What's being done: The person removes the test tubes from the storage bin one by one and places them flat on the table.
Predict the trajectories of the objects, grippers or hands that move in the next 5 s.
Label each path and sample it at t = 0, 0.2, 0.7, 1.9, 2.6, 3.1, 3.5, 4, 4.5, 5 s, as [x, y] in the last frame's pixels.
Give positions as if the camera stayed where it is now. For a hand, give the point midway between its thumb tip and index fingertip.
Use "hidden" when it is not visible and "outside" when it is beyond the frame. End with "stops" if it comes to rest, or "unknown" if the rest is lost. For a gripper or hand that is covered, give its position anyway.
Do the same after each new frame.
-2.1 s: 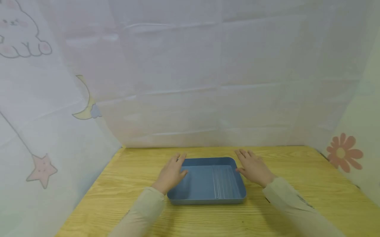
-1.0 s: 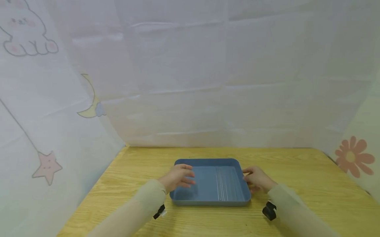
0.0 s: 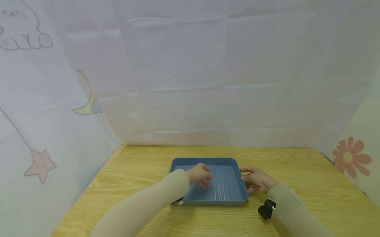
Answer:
clear test tube: [216, 184] [216, 184] [216, 184] [210, 181] [208, 177] [200, 176] [195, 177] [189, 178] [183, 179] [176, 179]
left hand: [215, 175] [218, 176] [221, 179] [218, 179] [214, 170] [207, 167] [202, 168] [195, 168] [189, 171] [182, 171]

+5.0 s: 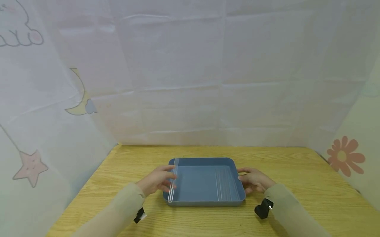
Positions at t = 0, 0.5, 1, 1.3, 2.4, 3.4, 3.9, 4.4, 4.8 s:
clear test tube: [173, 180] [168, 181] [163, 181] [161, 181] [156, 179] stops
left hand: [179, 172] [174, 173] [168, 173] [166, 173] [161, 172] [162, 172] [162, 172] [161, 174] [162, 176]

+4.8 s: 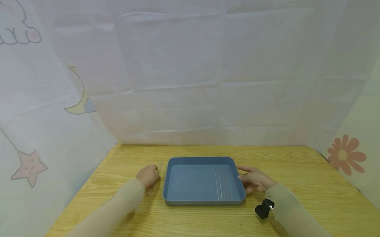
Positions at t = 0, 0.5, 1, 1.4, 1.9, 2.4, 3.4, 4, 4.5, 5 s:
left hand: [161, 175] [160, 174] [154, 173] [151, 172] [152, 170] [158, 170] [176, 173] [184, 173] [188, 175] [195, 175]

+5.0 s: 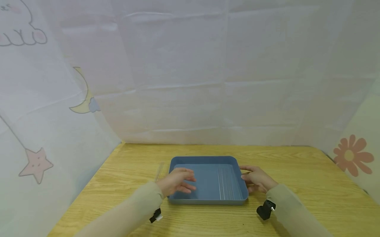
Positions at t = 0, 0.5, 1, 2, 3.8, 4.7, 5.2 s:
clear test tube: [221, 182] [221, 182] [221, 182] [221, 182] [218, 184] [212, 177] [203, 177]
left hand: [197, 174] [205, 177] [209, 178] [221, 179] [224, 184] [220, 175] [211, 171]

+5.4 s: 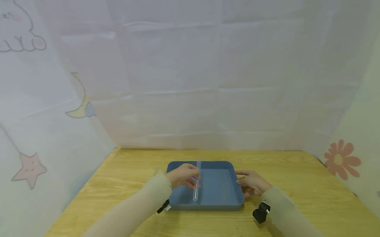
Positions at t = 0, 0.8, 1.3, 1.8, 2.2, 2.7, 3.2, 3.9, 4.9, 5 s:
clear test tube: [197, 181] [185, 179] [176, 179] [168, 177] [163, 176] [160, 176] [153, 175] [146, 174] [141, 178] [141, 178]
left hand: [204, 175] [191, 170] [182, 171] [173, 170] [168, 169] [165, 170] [158, 168] [152, 167] [148, 171] [149, 172]

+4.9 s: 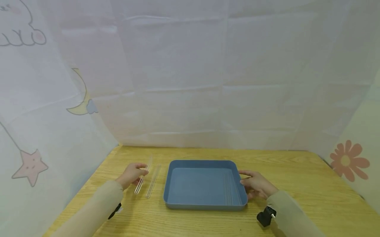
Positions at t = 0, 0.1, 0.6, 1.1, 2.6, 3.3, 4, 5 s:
left hand: [150, 170] [151, 170] [150, 172] [149, 174] [139, 174] [140, 173] [155, 178] [179, 176]

